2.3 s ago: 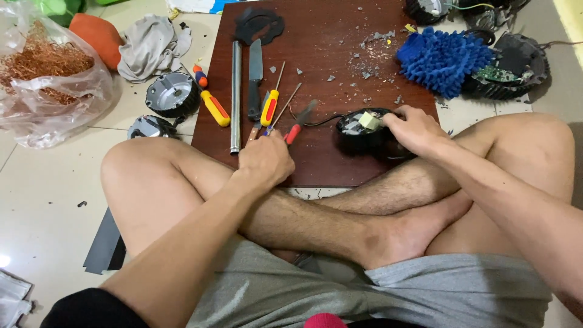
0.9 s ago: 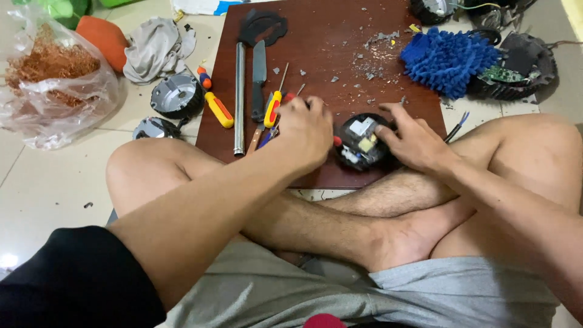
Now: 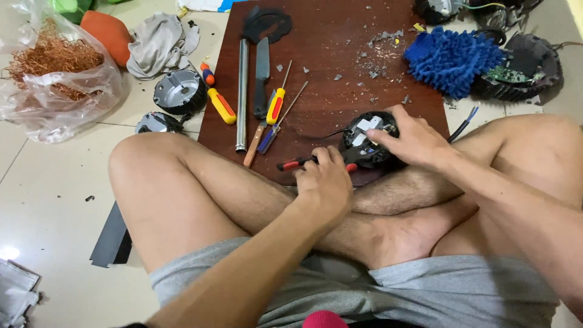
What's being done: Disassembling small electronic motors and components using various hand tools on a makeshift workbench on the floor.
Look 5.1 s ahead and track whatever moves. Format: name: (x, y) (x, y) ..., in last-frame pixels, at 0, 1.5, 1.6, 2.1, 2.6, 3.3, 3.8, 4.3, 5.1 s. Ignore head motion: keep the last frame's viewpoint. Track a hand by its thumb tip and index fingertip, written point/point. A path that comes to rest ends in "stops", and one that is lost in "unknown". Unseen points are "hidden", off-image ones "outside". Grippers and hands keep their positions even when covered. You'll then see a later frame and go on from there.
red and black pliers: (319, 160) (370, 169) (363, 178) (376, 184) (375, 180) (386, 179) (394, 179) (381, 139) (320, 152)
round black motor housing with cable: (369, 139) (386, 147) (391, 146) (390, 144) (390, 147) (390, 149) (389, 147) (391, 138) (433, 101)
small yellow transformer: (373, 139) (381, 142) (385, 142) (388, 140) (389, 143) (386, 145) (383, 140) (375, 89) (368, 120)
left hand: (336, 173)/(326, 148) (383, 173)/(358, 173) (381, 185)/(362, 186) (391, 193)/(381, 189) (392, 192)/(386, 191) (403, 182)/(397, 178) (413, 175)/(405, 175) (397, 141)/(393, 138) (318, 165)/(311, 160)
right hand: (368, 132)/(385, 117) (391, 108)/(403, 122) (393, 106)/(405, 120) (378, 107)/(385, 118) (375, 112)/(383, 121) (372, 118)/(381, 123) (380, 111)/(388, 121) (401, 106)/(404, 120) (369, 132)/(371, 117)

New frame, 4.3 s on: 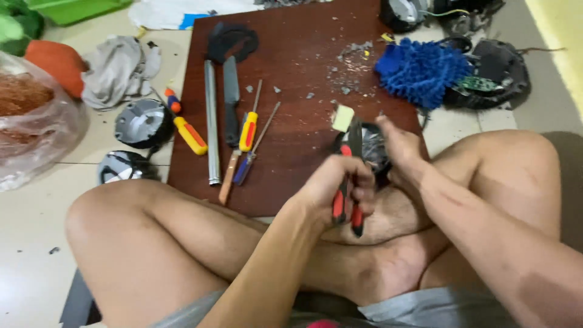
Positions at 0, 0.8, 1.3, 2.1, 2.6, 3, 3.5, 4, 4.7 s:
red and black pliers: (351, 178) (288, 183) (273, 175) (271, 177) (268, 183) stops
round black motor housing with cable: (369, 150) (407, 118) stops
small yellow transformer: (343, 118) (342, 140) (339, 156) (340, 155) (339, 160) (334, 159) (322, 173) (322, 179) (318, 182)
left hand: (369, 175)/(365, 171) (291, 193)/(286, 184) (279, 180)/(269, 176) (280, 177)/(266, 171) (284, 178)/(268, 171) (299, 175)/(289, 161) (322, 186)/(317, 172) (322, 192)/(315, 179) (314, 191)/(313, 181)
right hand: (377, 118)/(381, 131) (344, 153)/(345, 136) (343, 168)/(341, 145) (351, 145)/(351, 136) (341, 174)/(344, 153) (341, 157)/(338, 153) (331, 179)/(329, 167) (329, 187)/(337, 174) (325, 190)/(323, 162)

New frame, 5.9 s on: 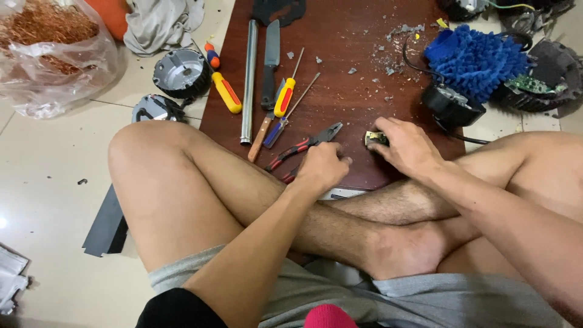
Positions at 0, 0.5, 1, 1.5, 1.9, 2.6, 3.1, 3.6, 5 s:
small yellow transformer: (374, 139) (375, 149) (379, 141) (369, 138) (368, 137) (375, 130) (369, 127) (367, 129) (362, 138)
orange and blue screwdriver: (212, 56) (212, 56) (212, 56) (212, 56) (212, 56) (212, 56) (212, 56) (213, 56) (331, 126)
left hand: (346, 161)/(343, 158) (286, 126)/(277, 117) (309, 140)/(298, 132) (321, 140)/(314, 132) (326, 152)/(318, 142) (324, 152)/(314, 144) (320, 147)/(312, 139) (260, 100)/(251, 100) (331, 124)/(326, 112)
right hand: (375, 148)/(376, 133) (366, 163)/(374, 131) (373, 152)/(380, 132) (375, 150)/(378, 129) (374, 148)/(375, 135) (375, 138)/(378, 127) (369, 135)/(369, 125) (372, 115)/(377, 102) (353, 147)/(353, 135)

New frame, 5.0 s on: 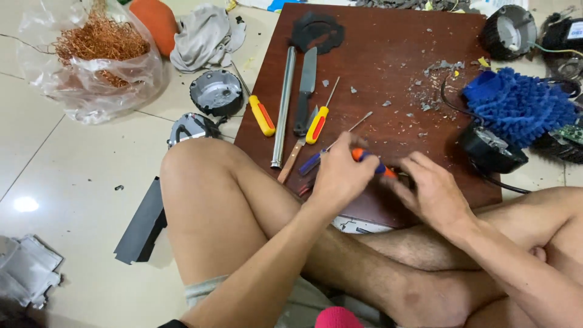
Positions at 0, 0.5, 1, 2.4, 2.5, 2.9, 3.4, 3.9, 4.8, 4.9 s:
small yellow transformer: (401, 176) (404, 170) (410, 167) (396, 166) (396, 166) (393, 168) (409, 166) (428, 164) (424, 161) (426, 157)
orange and blue screwdriver: (373, 164) (414, 162) (459, 146) (414, 130) (413, 129) (395, 138) (414, 150) (539, 117) (563, 132) (562, 132)
left hand: (372, 161)/(366, 146) (377, 167)/(374, 174) (399, 181)/(406, 143) (391, 175)/(389, 160) (392, 175)/(391, 162) (389, 170)/(389, 164) (372, 163)/(371, 154) (422, 178)/(417, 152) (429, 169)/(417, 156) (428, 164)/(418, 158)
right hand: (390, 185)/(391, 171) (398, 181)/(417, 186) (429, 164)/(438, 166) (392, 156)/(408, 146) (395, 155)/(409, 146) (392, 161)/(399, 147) (414, 169)/(421, 152) (494, 129)/(513, 119) (499, 142)/(502, 146) (495, 143)/(499, 146)

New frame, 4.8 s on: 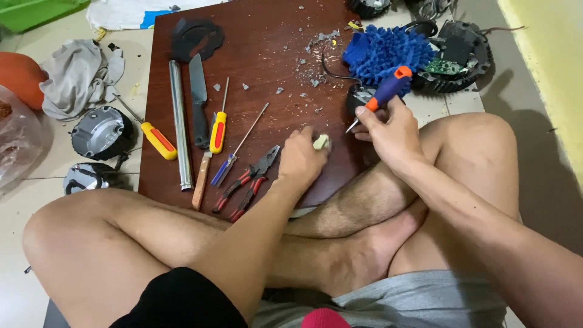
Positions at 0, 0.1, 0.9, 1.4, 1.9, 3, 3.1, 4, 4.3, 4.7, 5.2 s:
orange and blue screwdriver: (386, 90) (383, 90) (322, 103) (311, 108) (308, 105) (312, 99) (312, 99) (306, 105) (309, 104) (315, 103) (309, 112)
left hand: (325, 149)/(315, 139) (324, 144)/(317, 140) (311, 149)/(305, 145) (312, 149)/(307, 144) (314, 149)/(308, 142) (307, 153)/(307, 142) (317, 156)/(309, 142) (314, 154)/(308, 142) (297, 156)/(294, 144) (276, 175)/(279, 166) (207, 148)/(200, 144)
right hand: (361, 109)/(369, 110) (357, 111)/(366, 111) (308, 129)/(319, 121) (306, 134)/(315, 120) (304, 131)/(312, 116) (309, 128)/(317, 111) (309, 128)/(318, 111) (303, 132)/(312, 113) (309, 133)/(319, 115) (312, 132)/(322, 121) (308, 137)/(317, 122)

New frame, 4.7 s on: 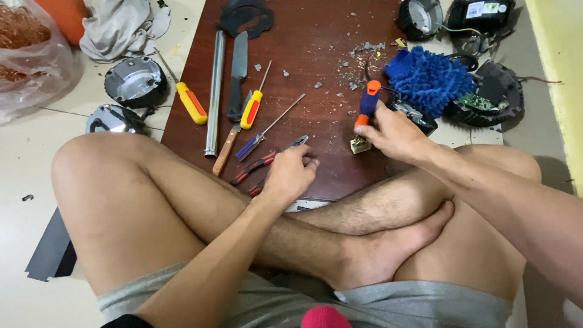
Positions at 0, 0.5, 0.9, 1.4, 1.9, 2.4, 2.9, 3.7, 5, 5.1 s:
orange and blue screwdriver: (368, 104) (361, 111) (362, 111) (357, 114) (356, 112) (363, 119) (363, 115) (371, 117) (367, 117) (376, 126)
silver metal pipe: (215, 94) (218, 94) (220, 95) (248, 72) (353, 72) (349, 116) (355, 78) (379, 129) (378, 121) (374, 94)
left hand: (313, 165)/(316, 157) (252, 124)/(245, 120) (206, 111)/(208, 120) (271, 109)/(266, 118) (333, 120)/(315, 125) (340, 159)/(320, 174) (341, 137)/(323, 151) (363, 167)/(342, 183) (365, 161)/(345, 173) (363, 142)/(344, 157)
right hand: (359, 131)/(369, 123) (355, 134)/(365, 122) (355, 134)/(366, 122) (356, 138)/(362, 121) (354, 137)/(361, 119) (352, 142)/(365, 121) (356, 138)/(366, 111) (380, 148)/(376, 145) (378, 147)/(370, 107) (371, 142)/(382, 135)

